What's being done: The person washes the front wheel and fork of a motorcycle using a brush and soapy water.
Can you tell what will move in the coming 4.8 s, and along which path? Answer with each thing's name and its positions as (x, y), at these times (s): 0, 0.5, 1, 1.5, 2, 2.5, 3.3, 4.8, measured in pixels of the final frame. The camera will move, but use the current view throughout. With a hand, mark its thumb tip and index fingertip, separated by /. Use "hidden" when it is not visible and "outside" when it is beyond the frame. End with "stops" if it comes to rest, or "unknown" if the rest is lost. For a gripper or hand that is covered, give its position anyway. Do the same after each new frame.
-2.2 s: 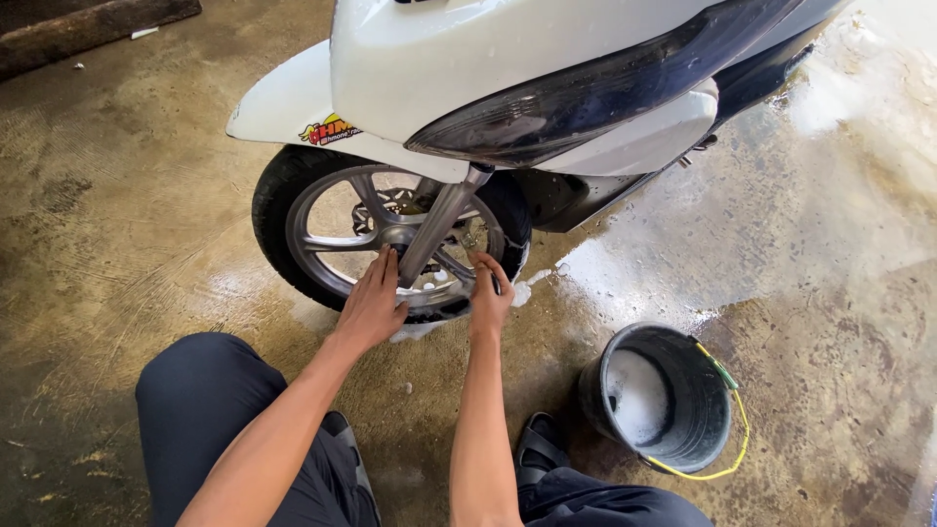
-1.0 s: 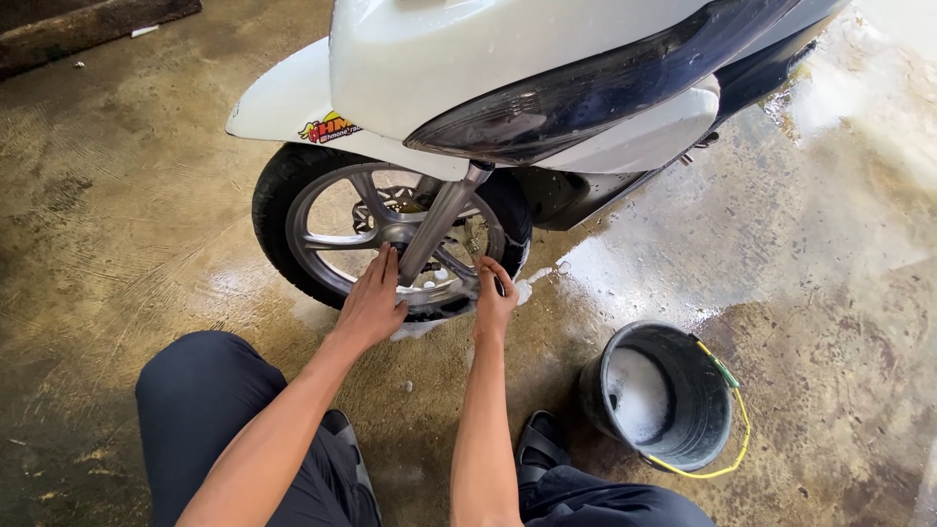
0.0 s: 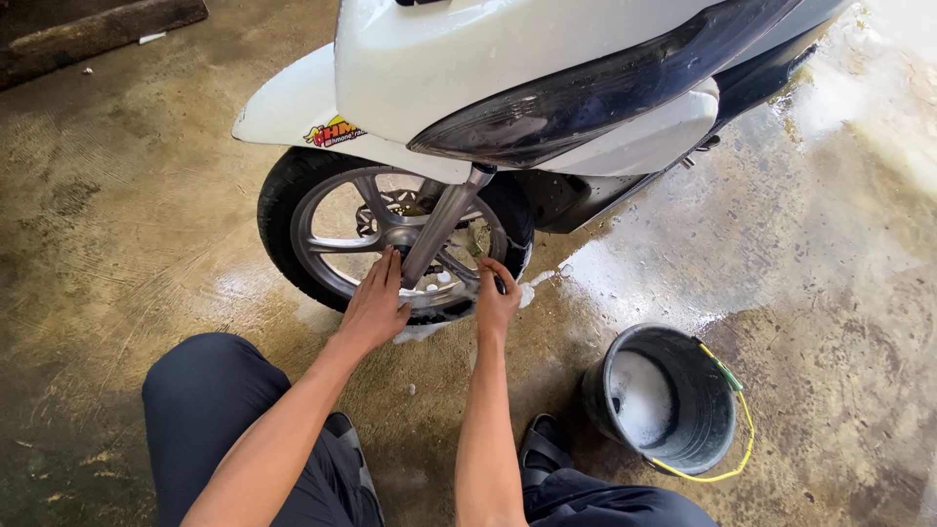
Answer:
small paintbrush with black handle: (489, 268) (489, 266) (488, 262) (479, 269) (475, 269) (461, 271) (466, 273) (476, 267)
right hand: (479, 267)/(478, 260) (483, 270)/(481, 260) (482, 269)/(481, 258) (471, 275)/(469, 264) (475, 278)/(470, 263) (462, 270)/(455, 257) (467, 273)/(462, 259) (472, 267)/(471, 253)

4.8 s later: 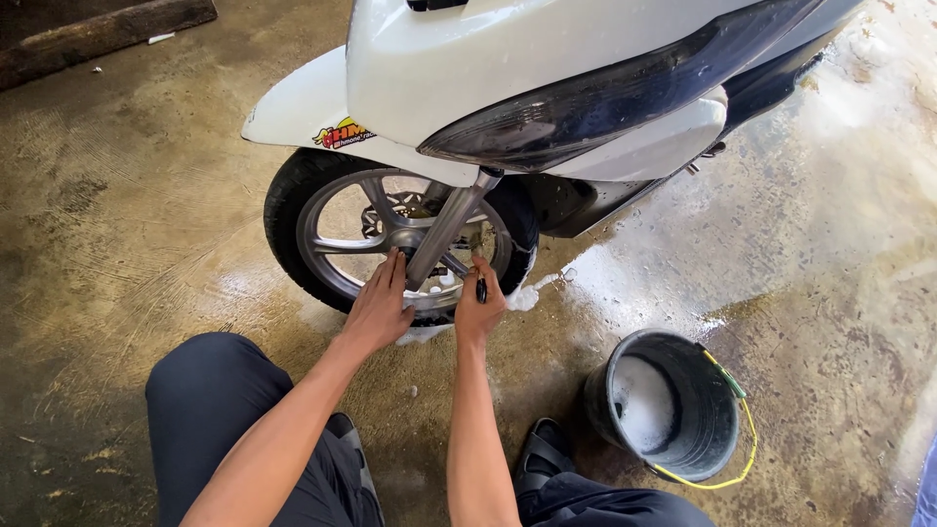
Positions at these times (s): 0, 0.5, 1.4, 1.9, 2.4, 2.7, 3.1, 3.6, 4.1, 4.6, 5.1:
left hand: (410, 308)/(403, 256) (406, 303)/(401, 257) (399, 277)/(396, 254) (402, 282)/(395, 253) (406, 290)/(398, 256) stops

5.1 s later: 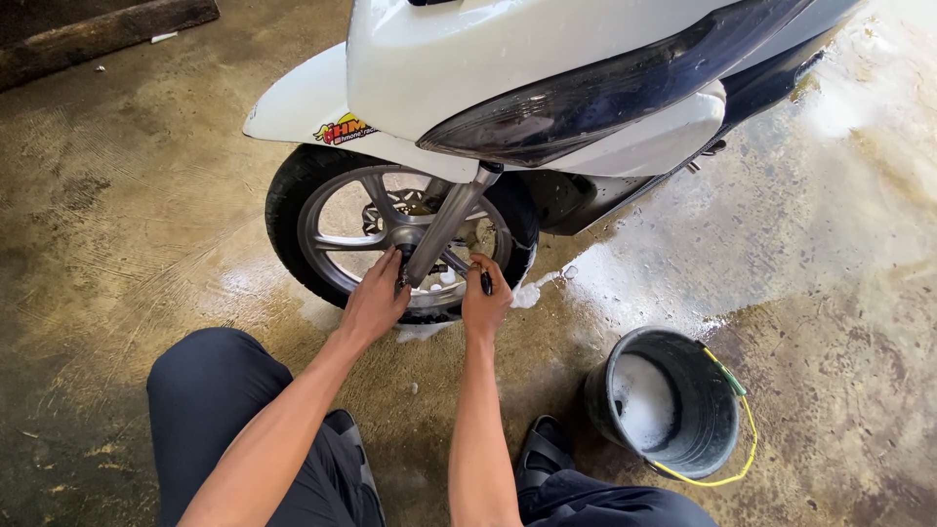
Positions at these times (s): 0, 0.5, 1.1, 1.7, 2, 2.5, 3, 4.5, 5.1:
small paintbrush with black handle: (480, 265) (480, 265) (473, 264) (479, 262) (470, 264) (466, 264) (472, 263) (494, 254) (673, 340)
left hand: (406, 289)/(399, 254) (408, 290)/(400, 254) (406, 289)/(399, 254) (406, 289)/(399, 254) (406, 288)/(399, 254) (407, 284)/(401, 252) (406, 284)/(400, 250) (426, 258)/(433, 225) (567, 314)/(586, 292)
right hand: (475, 268)/(471, 255) (477, 268)/(473, 251) (469, 269)/(464, 256) (473, 268)/(469, 253) (468, 268)/(463, 253) (462, 266)/(456, 254) (468, 266)/(462, 254) (489, 259)/(488, 248) (672, 347)/(674, 336)

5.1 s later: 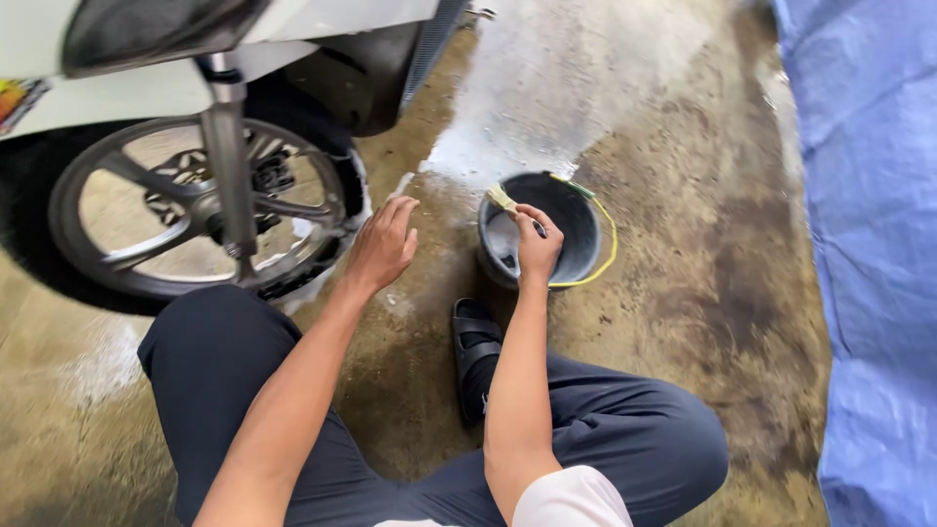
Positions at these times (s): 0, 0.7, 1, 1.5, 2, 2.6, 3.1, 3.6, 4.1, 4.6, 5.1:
small paintbrush with black handle: (517, 211) (526, 263) (550, 224) (572, 197) (464, 214) (349, 213) (320, 192) (333, 207) (336, 205) (338, 200) (330, 202)
left hand: (410, 233)/(417, 203) (442, 244)/(449, 231) (435, 233)/(442, 218) (407, 240)/(417, 223) (337, 263)/(352, 240) (262, 232)/(261, 208) (286, 236)/(249, 209) (282, 251)/(250, 221) (276, 252)/(257, 238) (255, 262)/(228, 222) (272, 279)/(244, 231)
right hand: (518, 217)/(517, 207) (525, 255)/(523, 252) (553, 221)/(550, 216) (572, 199)/(569, 192) (458, 221)/(454, 212) (351, 228)/(353, 219) (319, 212)/(319, 209) (331, 219)/(337, 222) (330, 211)/(320, 207) (335, 206)/(327, 199) (333, 211)/(318, 200)

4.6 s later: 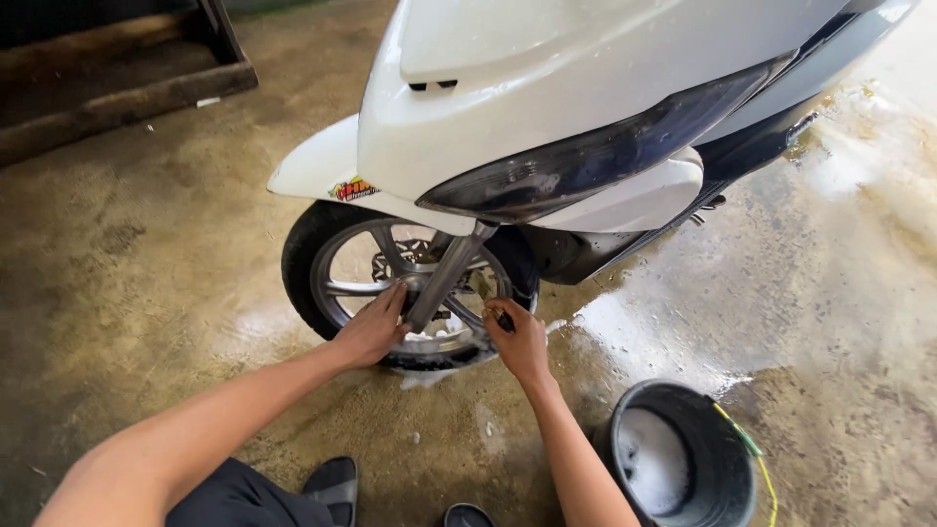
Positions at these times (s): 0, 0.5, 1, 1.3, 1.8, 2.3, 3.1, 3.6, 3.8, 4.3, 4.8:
small paintbrush with black handle: (495, 307) (487, 305) (476, 306) (480, 303) (481, 303) (476, 307) (484, 300) (480, 305) stops
right hand: (490, 312)/(486, 302) (485, 313)/(478, 300) (476, 310)/(468, 293) (479, 309)/(469, 292) (478, 309)/(470, 296) (476, 317)/(464, 305) (483, 304)/(473, 292) (479, 308)/(470, 296) stops

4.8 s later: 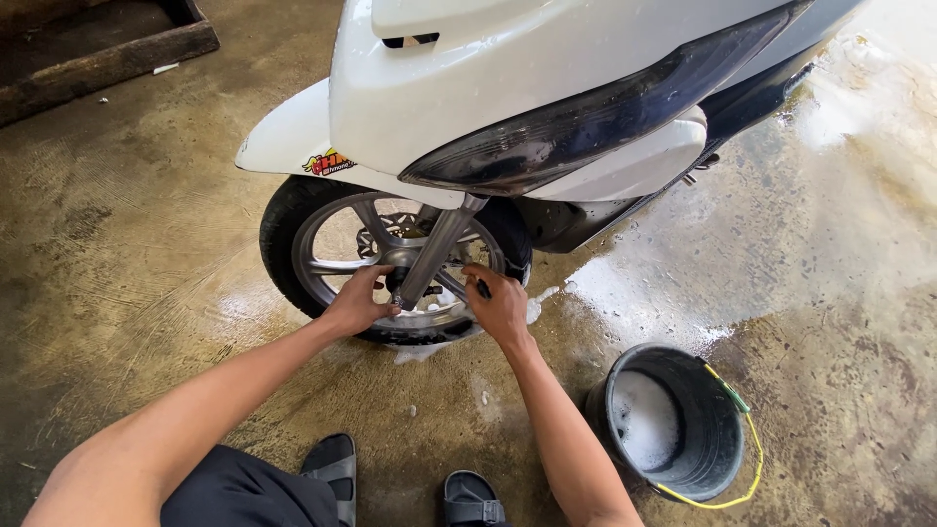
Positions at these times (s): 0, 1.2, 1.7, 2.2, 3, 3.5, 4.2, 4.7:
small paintbrush with black handle: (473, 275) (475, 279) (476, 275) (478, 272) (480, 279) (464, 288) (457, 295) (463, 290)
right hand: (475, 280)/(463, 269) (474, 285)/(463, 274) (476, 284)/(467, 276) (478, 283)/(467, 273) (478, 285)/(466, 272) (462, 289)/(452, 280) (459, 300)/(450, 293) (465, 293)/(452, 289)

